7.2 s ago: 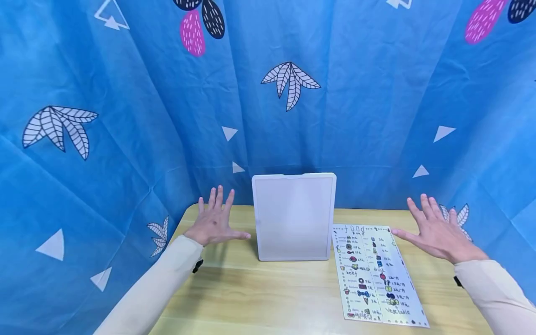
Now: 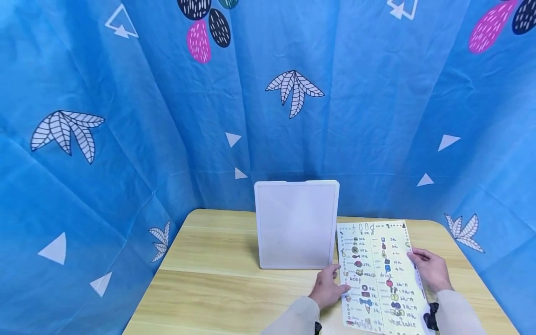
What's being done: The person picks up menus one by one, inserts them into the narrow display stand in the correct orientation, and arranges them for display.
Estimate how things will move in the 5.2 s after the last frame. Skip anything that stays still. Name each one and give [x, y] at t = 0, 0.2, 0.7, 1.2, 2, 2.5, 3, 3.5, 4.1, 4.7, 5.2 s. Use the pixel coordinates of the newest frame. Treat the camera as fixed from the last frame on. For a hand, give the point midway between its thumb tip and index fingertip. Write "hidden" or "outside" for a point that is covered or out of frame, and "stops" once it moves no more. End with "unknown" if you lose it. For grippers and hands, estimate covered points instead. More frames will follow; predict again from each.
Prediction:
hand-drawn paper food menu: [379, 275] [381, 273] [379, 265] [377, 256] [376, 241] [373, 230] [370, 222] [364, 209] [355, 197] [344, 184] [337, 173]
left hand: [344, 278] [343, 276] [341, 270] [337, 264] [331, 247] [326, 234] [322, 223] [314, 211] [303, 199] [292, 188] [283, 179]
right hand: [409, 253] [412, 251] [412, 247] [414, 230] [426, 209] [428, 201] [427, 195] [422, 184] [414, 175] [403, 162] [394, 152]

